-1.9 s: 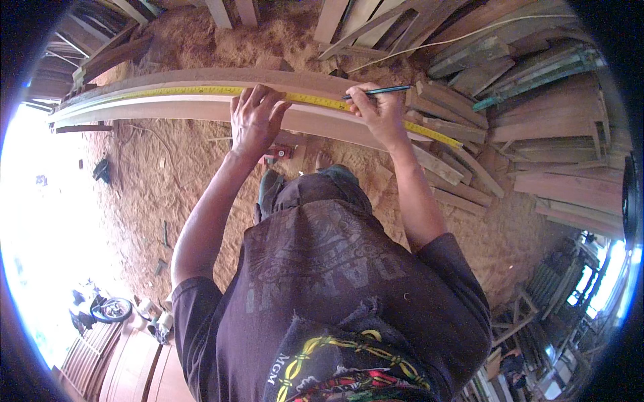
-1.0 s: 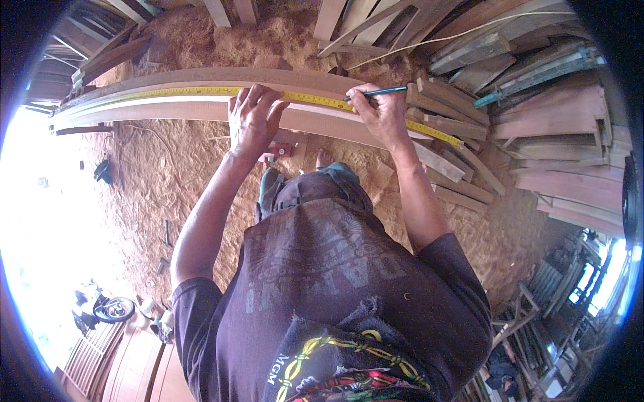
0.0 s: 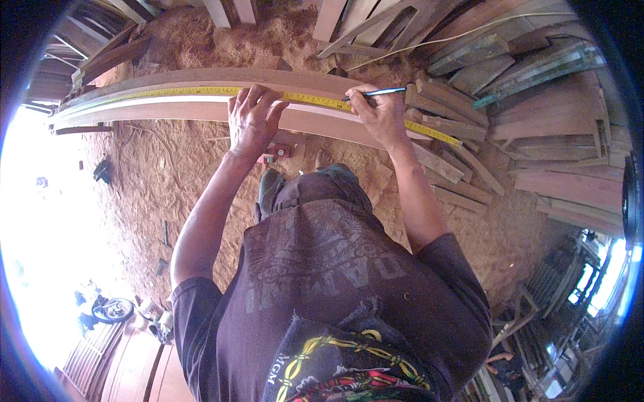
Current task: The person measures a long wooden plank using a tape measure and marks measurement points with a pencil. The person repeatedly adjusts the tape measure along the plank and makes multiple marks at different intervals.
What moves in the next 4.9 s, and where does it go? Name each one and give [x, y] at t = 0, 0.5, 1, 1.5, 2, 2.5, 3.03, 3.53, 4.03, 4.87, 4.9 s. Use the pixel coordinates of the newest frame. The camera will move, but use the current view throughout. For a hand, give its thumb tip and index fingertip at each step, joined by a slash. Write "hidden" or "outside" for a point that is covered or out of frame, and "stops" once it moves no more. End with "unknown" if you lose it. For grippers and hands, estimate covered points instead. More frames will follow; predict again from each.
yellow tape measure with orange case: [297, 97] [227, 89] [201, 88] [180, 76] [173, 74] [157, 82] [134, 94] [131, 96] [114, 98] [119, 104] [121, 103]
dark blue pencil: [377, 92] [390, 82] [232, 68] [244, 58] [247, 55] [256, 65] [252, 74] [270, 78] [163, 69] [128, 88] [127, 87]
left hand: [284, 104]/[278, 96] [291, 104]/[285, 96] [298, 107]/[298, 93] [321, 105]/[329, 87] [211, 175]/[203, 160] [129, 150]/[120, 143] [104, 108]/[99, 101] [106, 107]/[103, 103] [108, 108]/[106, 101] [111, 115]/[112, 108] [113, 116]/[113, 108]
right hand: [351, 94]/[350, 96] [362, 77]/[353, 77] [212, 80]/[218, 67] [228, 76]/[236, 64] [233, 73]/[240, 61] [240, 79]/[244, 66] [238, 85]/[240, 71] [258, 86]/[262, 71] [151, 69]/[169, 57] [119, 93]/[122, 95] [118, 93]/[121, 95]

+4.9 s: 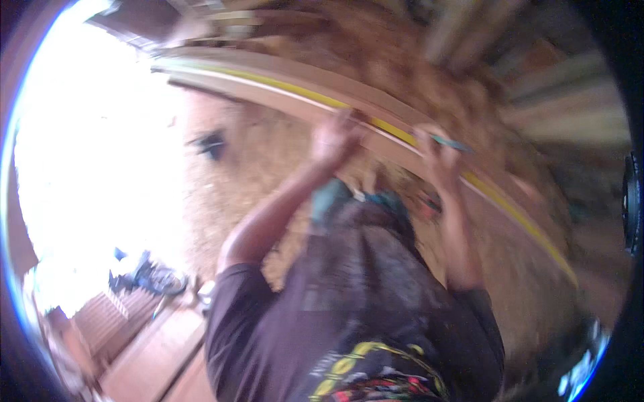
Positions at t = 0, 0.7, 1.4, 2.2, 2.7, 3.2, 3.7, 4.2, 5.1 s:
yellow tape measure with orange case: [382, 126] [313, 96] [387, 124] [389, 126] [389, 125] [388, 125] [387, 125] [392, 128] [380, 122]
dark blue pencil: [447, 142] [452, 143] [449, 137] [442, 136] [443, 136] [442, 136] [443, 136] [452, 142] [495, 177]
left hand: [358, 132]/[360, 121] [378, 134]/[376, 124] [367, 126]/[369, 120] [368, 124]/[364, 115] [366, 124]/[365, 116] [366, 125]/[365, 115] [366, 125]/[365, 116] stops
right hand: [421, 131]/[415, 132] [433, 133]/[428, 131] [421, 129]/[421, 132] [416, 129]/[415, 129] [415, 128]/[415, 131] [415, 129]/[415, 129] [416, 129]/[415, 131] outside [447, 94]/[451, 75]

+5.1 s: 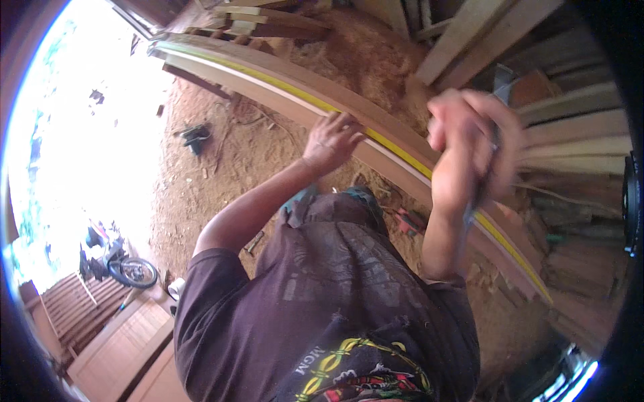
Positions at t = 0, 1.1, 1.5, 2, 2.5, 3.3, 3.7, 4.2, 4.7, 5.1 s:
yellow tape measure with orange case: [374, 136] [289, 76] [275, 70] [243, 67] [216, 61] [226, 61] [223, 58] [227, 58] stops
dark blue pencil: [481, 186] [319, 76] [323, 79] [323, 92] [275, 24] [180, 32] stops
left hand: [360, 139]/[360, 132] [346, 162]/[364, 146] [216, 75]/[209, 59] [208, 64]/[208, 58] [205, 68]/[209, 61] [215, 78]/[226, 65] [216, 80]/[225, 63] [221, 80]/[230, 64] stops
right hand: [448, 115]/[452, 100] [301, 81]/[310, 69] [308, 83]/[313, 71] [312, 90]/[315, 79] [266, 14]/[275, 14] [171, 39]/[174, 40] stops

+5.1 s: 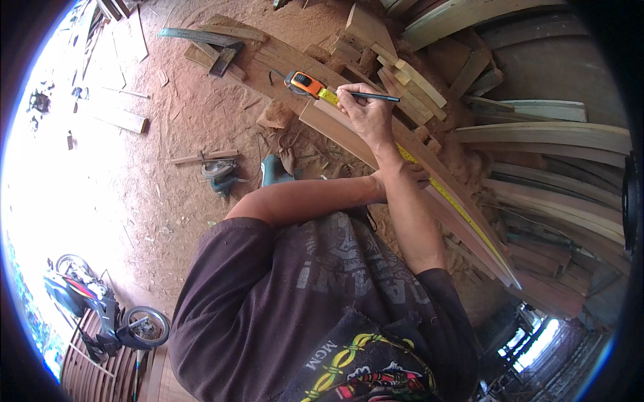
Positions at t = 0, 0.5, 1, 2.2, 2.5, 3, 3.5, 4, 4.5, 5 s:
yellow tape measure with orange case: [408, 156] [408, 156] [409, 158] [408, 158] [409, 158] [409, 158] [432, 183] stops
dark blue pencil: [369, 95] [370, 96] [376, 99] [377, 101] [377, 101] [378, 101] [402, 99] [409, 124] stops
left hand: [413, 193]/[426, 180] [412, 191]/[427, 180] [411, 192]/[426, 180] [409, 191]/[425, 180] [409, 192]/[426, 181] [409, 192]/[426, 180] [414, 195]/[423, 184] [397, 192]/[409, 184] stops
right hand: [339, 92]/[338, 92] [339, 92]/[338, 92] [344, 94]/[344, 95] [346, 96]/[347, 98] [346, 96]/[346, 97] [346, 96]/[346, 97] [372, 89]/[369, 88] [383, 117]/[380, 117] [380, 119]/[378, 119] [378, 118]/[376, 118]

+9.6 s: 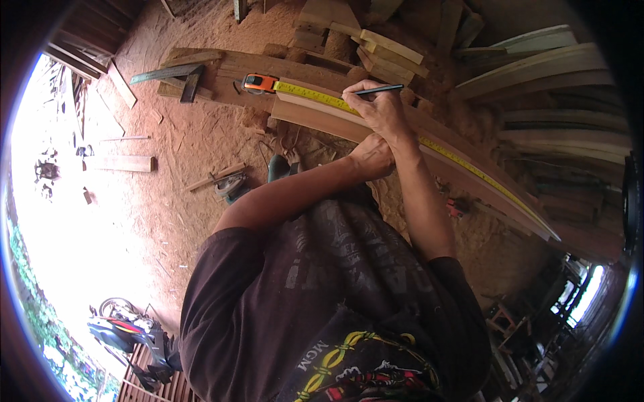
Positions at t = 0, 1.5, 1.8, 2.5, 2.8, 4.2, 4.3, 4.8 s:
yellow tape measure with orange case: [426, 143] [434, 152] [451, 160] [442, 150] [434, 147] [467, 214] [461, 217] [467, 246]
dark blue pencil: [374, 89] [443, 204] [449, 216] [489, 195] hidden [481, 223] [474, 226] [480, 246]
left hand: [396, 158]/[410, 146] [384, 153]/[400, 140] [375, 141]/[386, 129] [391, 142]/[400, 129] [353, 137]/[359, 110] [333, 191]/[336, 163] [371, 211]/[374, 183] [436, 247]/[431, 230]
right hand: [347, 94]/[348, 95] [447, 181]/[442, 169] [458, 198]/[458, 190] [489, 178]/[496, 172] [481, 177]/[483, 167] [476, 220]/[477, 217] [472, 223]/[472, 220] [456, 243]/[454, 241]

